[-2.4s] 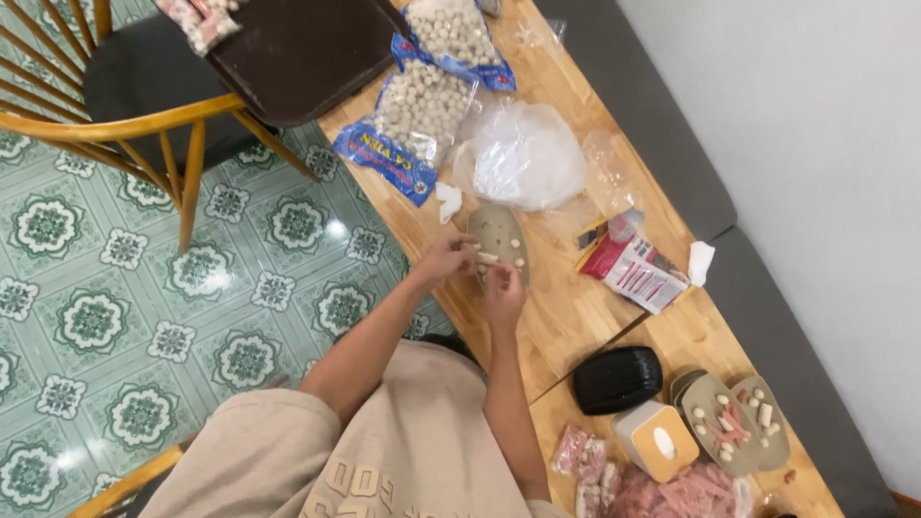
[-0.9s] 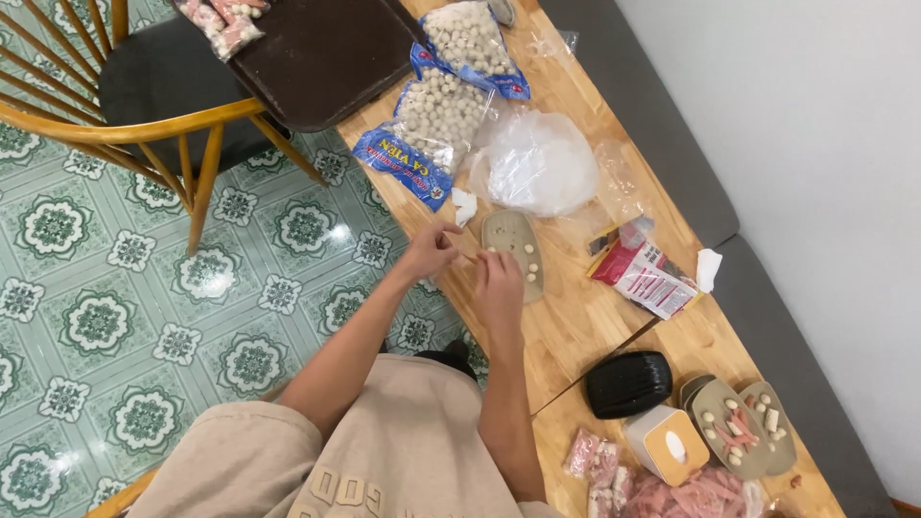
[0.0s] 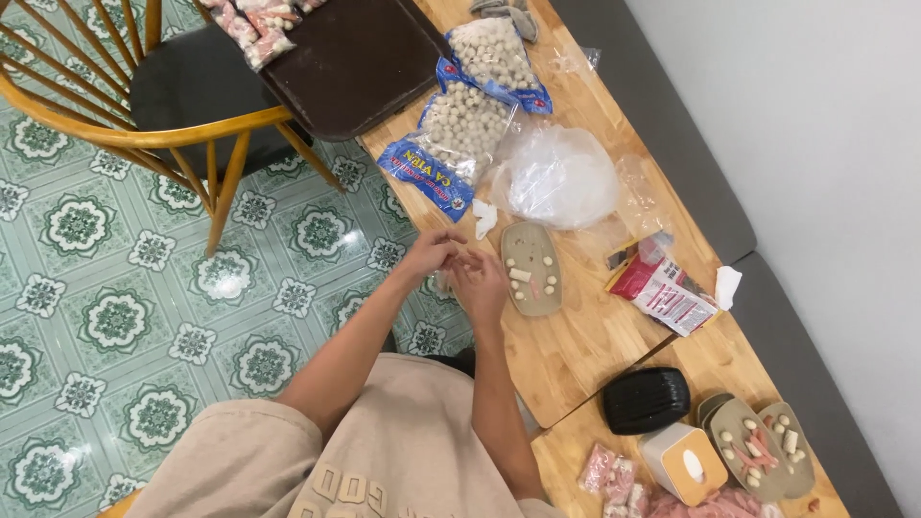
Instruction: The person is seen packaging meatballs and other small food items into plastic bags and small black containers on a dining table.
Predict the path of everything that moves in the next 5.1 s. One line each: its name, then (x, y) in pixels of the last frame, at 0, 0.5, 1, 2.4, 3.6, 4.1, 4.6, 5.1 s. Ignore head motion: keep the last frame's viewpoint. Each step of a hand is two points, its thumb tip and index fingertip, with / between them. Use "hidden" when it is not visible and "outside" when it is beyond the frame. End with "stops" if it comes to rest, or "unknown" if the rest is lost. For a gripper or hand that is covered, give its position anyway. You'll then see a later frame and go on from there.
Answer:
small clear plastic bag: (453, 269) (447, 266) (456, 267) (489, 258) (491, 264) (495, 264) (500, 259) (503, 260)
white food stick: (520, 273) (520, 273) hidden (530, 247) hidden hidden hidden hidden
small white meatball: (515, 285) (515, 285) hidden hidden hidden hidden (532, 245) hidden
left hand: (453, 250)/(464, 243) (447, 251)/(462, 245) (458, 252)/(446, 239) (490, 267)/(473, 244) (483, 259)/(478, 252) (494, 263)/(481, 254) (492, 252)/(489, 243) (494, 252)/(490, 239)
right hand: (454, 263)/(468, 251) (454, 255)/(468, 245) (471, 260)/(478, 263) (526, 257)/(531, 239) (527, 256)/(530, 253) (522, 278)/(520, 273) (527, 252)/(534, 240) (544, 251)/(546, 245)

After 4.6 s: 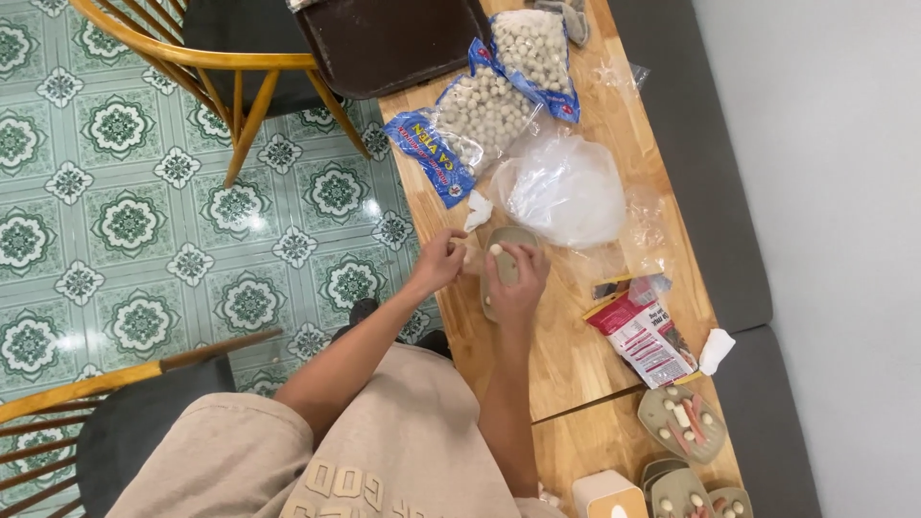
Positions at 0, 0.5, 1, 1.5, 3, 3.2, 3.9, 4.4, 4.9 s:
small clear plastic bag: (471, 256) (475, 258) (483, 260) (487, 261) (489, 259) (485, 258) (477, 250) (484, 251) (489, 260)
small white meatball: (488, 301) (488, 301) (486, 302) (520, 260) hidden hidden hidden hidden hidden
small white meatball: hidden hidden hidden hidden hidden hidden (498, 260) (520, 254) hidden
left hand: (463, 246)/(465, 237) (466, 247)/(468, 233) (471, 252)/(475, 241) (472, 252)/(474, 241) (478, 247)/(479, 248) (479, 245)/(479, 245) (469, 243)/(467, 231) (472, 246)/(466, 229) (477, 248)/(474, 235)
right hand: (489, 255)/(500, 245) (510, 260)/(514, 255) (478, 305)/(485, 295) (510, 260)/(530, 249) (514, 261)/(513, 257) (500, 257)/(502, 252) (491, 264)/(499, 258) (517, 256)/(523, 249) (532, 269)/(535, 264)

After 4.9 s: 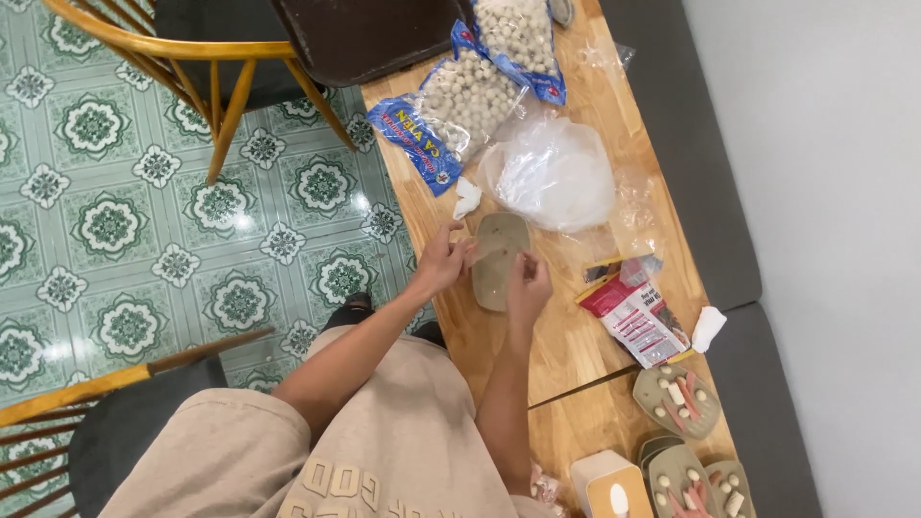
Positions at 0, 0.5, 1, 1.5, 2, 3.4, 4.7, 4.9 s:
small clear plastic bag: (476, 250) (468, 251) (467, 252) (473, 256) (463, 244) (459, 245) (305, 213) (287, 184)
small white meatball: (513, 287) (513, 287) (502, 269) (491, 250) hidden hidden hidden hidden
small white meatball: (518, 261) (518, 261) (518, 261) (518, 261) (518, 261) (492, 264) hidden hidden
left hand: (464, 239)/(460, 226) (472, 247)/(472, 234) (467, 244)/(469, 237) (465, 237)/(465, 230) (461, 232)/(463, 227) (454, 235)/(458, 231) (286, 215)/(280, 204) (278, 191)/(255, 188)
right hand: (520, 257)/(523, 251) (488, 291)/(501, 278) (494, 289)/(504, 281) (486, 256)/(499, 246) (488, 282)/(507, 274) (487, 271)/(497, 257) (311, 201)/(309, 191) (287, 161)/(293, 155)

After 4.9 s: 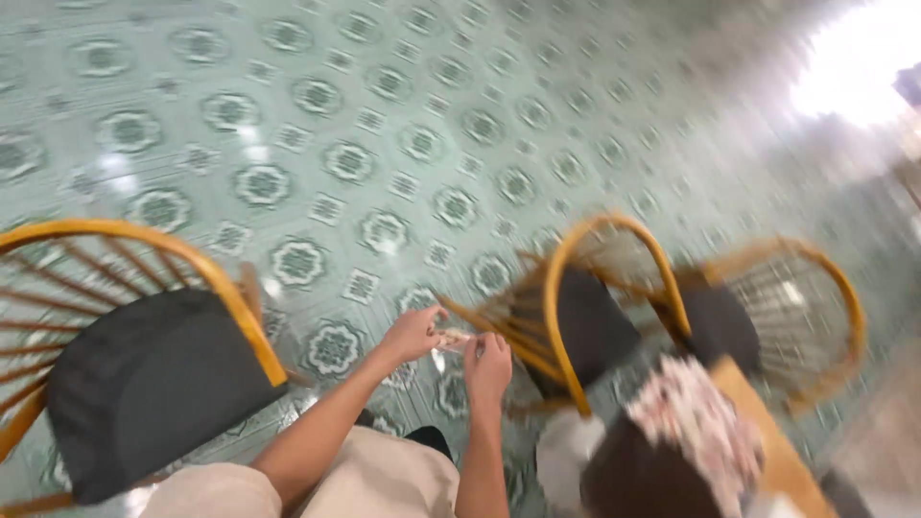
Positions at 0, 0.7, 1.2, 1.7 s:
small clear plastic bag: (453, 341) (620, 301) (662, 300) (687, 319)
left hand: (446, 335)/(443, 316) (601, 292)/(596, 275) (647, 292)/(643, 279) (680, 307)/(684, 299)
right hand: (472, 339)/(477, 341) (644, 295)/(649, 302) (678, 302)/(686, 299) (702, 309)/(702, 307)

